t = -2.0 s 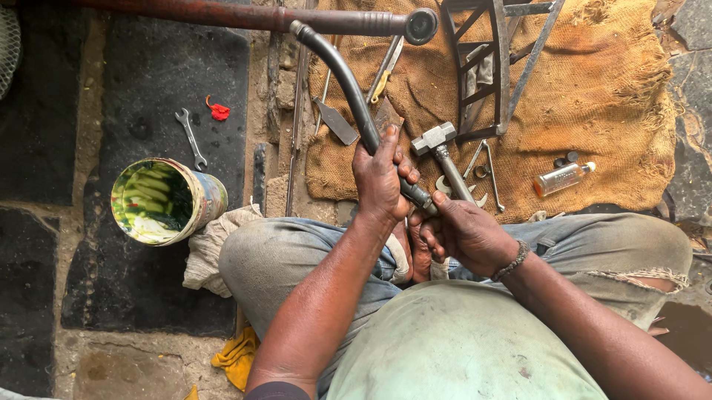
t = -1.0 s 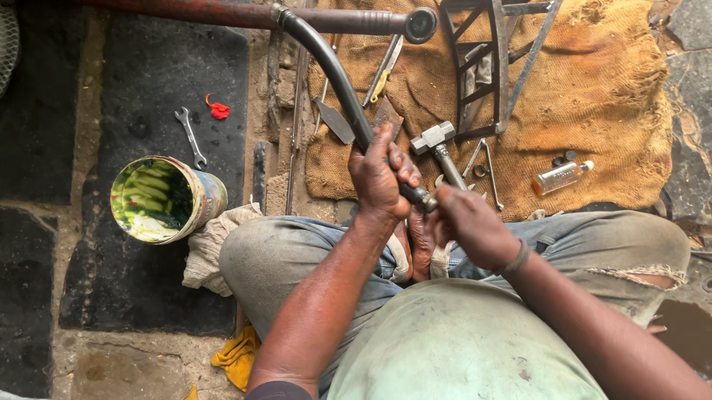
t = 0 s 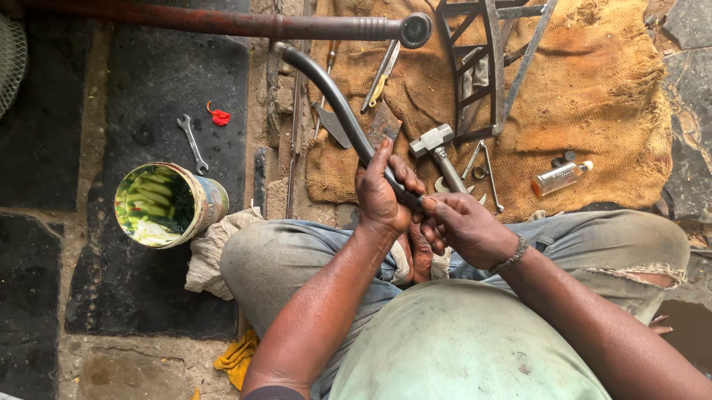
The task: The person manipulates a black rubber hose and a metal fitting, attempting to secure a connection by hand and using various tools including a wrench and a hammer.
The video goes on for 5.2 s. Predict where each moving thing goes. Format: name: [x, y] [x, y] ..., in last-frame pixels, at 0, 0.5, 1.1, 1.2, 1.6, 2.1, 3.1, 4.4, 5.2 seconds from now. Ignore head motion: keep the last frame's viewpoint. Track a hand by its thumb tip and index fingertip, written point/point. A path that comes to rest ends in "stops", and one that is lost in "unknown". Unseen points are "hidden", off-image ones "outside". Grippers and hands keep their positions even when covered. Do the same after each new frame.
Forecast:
black rubber hose with metal end fittings: [345, 114] [340, 111] [332, 106] [336, 115] [318, 114] [300, 124] [487, 208] [408, 221] [415, 227]
left hand: [383, 139]/[387, 154] [380, 134]/[381, 149] [376, 137]/[377, 158] [376, 141]/[378, 162] [358, 138]/[362, 157] [337, 136]/[348, 154] [501, 223]/[501, 210] [499, 241]/[484, 229] [501, 250]/[500, 234]
right hand: [429, 199]/[420, 221] [416, 213]/[426, 195] [411, 209]/[421, 218] [409, 217]/[425, 213] [406, 201]/[398, 225] [408, 195]/[399, 204] [507, 190]/[507, 206] [514, 223]/[516, 245] [505, 228]/[518, 250]

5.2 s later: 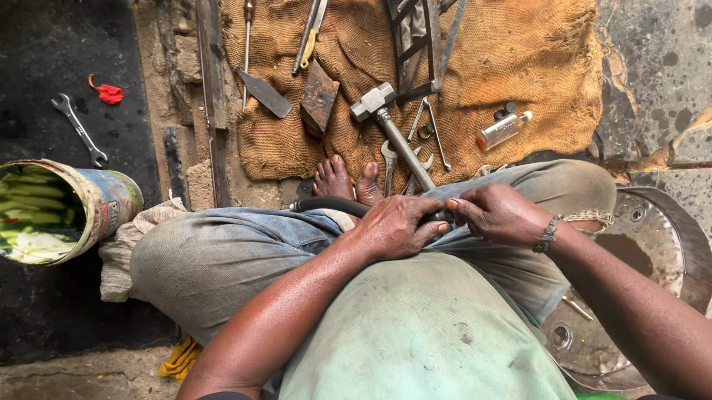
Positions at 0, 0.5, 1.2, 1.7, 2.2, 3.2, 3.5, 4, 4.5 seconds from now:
black rubber hose with metal end fittings: [358, 209] [358, 208] [355, 205] [355, 206] [351, 206] [348, 205] [345, 201] [340, 194] [338, 194]
left hand: [447, 229]/[446, 210] [444, 217]/[441, 205] [449, 225]/[432, 211] [443, 224]/[427, 208] [440, 224]/[428, 209] [442, 222]/[430, 207] [434, 213]/[421, 198] [434, 205]/[419, 192] [425, 205]/[413, 193]
right hand: [450, 203]/[462, 223] [450, 195]/[453, 203] [461, 218]/[451, 198] [447, 200]/[456, 208] [449, 219]/[457, 205] [454, 218]/[453, 201] [440, 193]/[450, 202] [449, 200]/[445, 176] [434, 187]/[445, 206]

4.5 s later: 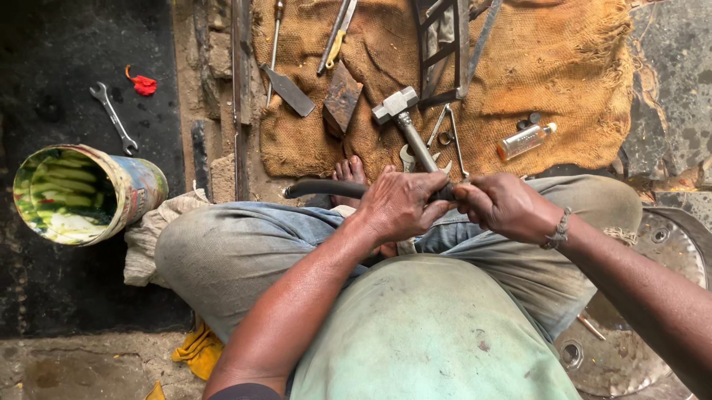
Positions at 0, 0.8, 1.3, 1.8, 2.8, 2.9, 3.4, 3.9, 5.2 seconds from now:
black rubber hose with metal end fittings: [360, 191] [394, 159] [434, 167] [448, 175] [425, 170] [436, 183] [442, 183] [428, 174] [496, 171]
left hand: [447, 207]/[435, 194] [380, 115]/[381, 92] [376, 108]/[388, 90] [384, 117]/[395, 98] [359, 107]/[371, 107] [354, 113]/[379, 103] [367, 118]/[391, 107] [377, 114]/[389, 97] [420, 163]/[402, 167]
right hand: [457, 190]/[466, 209] [385, 173]/[377, 159] [420, 147]/[408, 152] [429, 146]/[413, 152] [394, 161]/[392, 158] [405, 155]/[399, 164] [420, 154]/[411, 168] [404, 146]/[401, 154] [423, 163]/[429, 157]

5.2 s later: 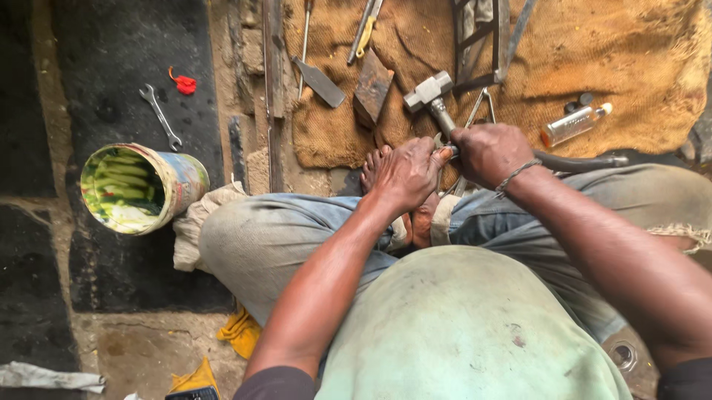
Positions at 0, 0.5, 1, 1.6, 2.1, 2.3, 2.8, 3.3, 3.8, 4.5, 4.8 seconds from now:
black rubber hose with metal end fittings: [534, 160] [520, 170] [523, 170] [524, 171] [524, 170] [524, 168] [521, 171] [527, 170] [452, 155] [449, 148] [536, 130]
left hand: [447, 152]/[429, 157] [423, 166]/[412, 156] [429, 169]/[422, 157] [430, 154]/[419, 160] [437, 158]/[422, 152] [433, 150]/[420, 160] [433, 148]/[417, 152] [434, 136]/[420, 155] [425, 121]/[425, 131] [443, 123]/[434, 144] [438, 129]/[442, 161]
right hand: [452, 152]/[459, 145] [444, 159]/[446, 161] [444, 163]/[450, 159] [449, 155]/[450, 152] [444, 159]/[452, 152] [444, 160]/[452, 150] [440, 163]/[450, 152] [445, 154]/[455, 149] [444, 154]/[453, 154] [443, 152]/[453, 145] [456, 131]/[466, 133]

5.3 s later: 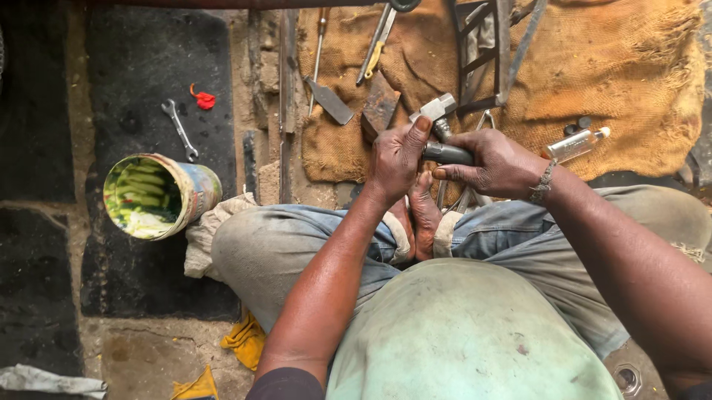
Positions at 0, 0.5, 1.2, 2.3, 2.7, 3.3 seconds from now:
black rubber hose with metal end fittings: [456, 156] [540, 136] [459, 158] [549, 90] [511, 150] [540, 178]
left hand: [427, 119]/[426, 144] [421, 128]/[421, 153] [443, 172]/[428, 126] [361, 118]/[365, 118] [423, 140]/[431, 122] [428, 147]/[441, 124]
right hand: [441, 175]/[442, 160] [448, 160]/[461, 148] [439, 168]/[441, 147] outside/[657, 18] [547, 173]/[531, 178] [465, 176]/[488, 164]

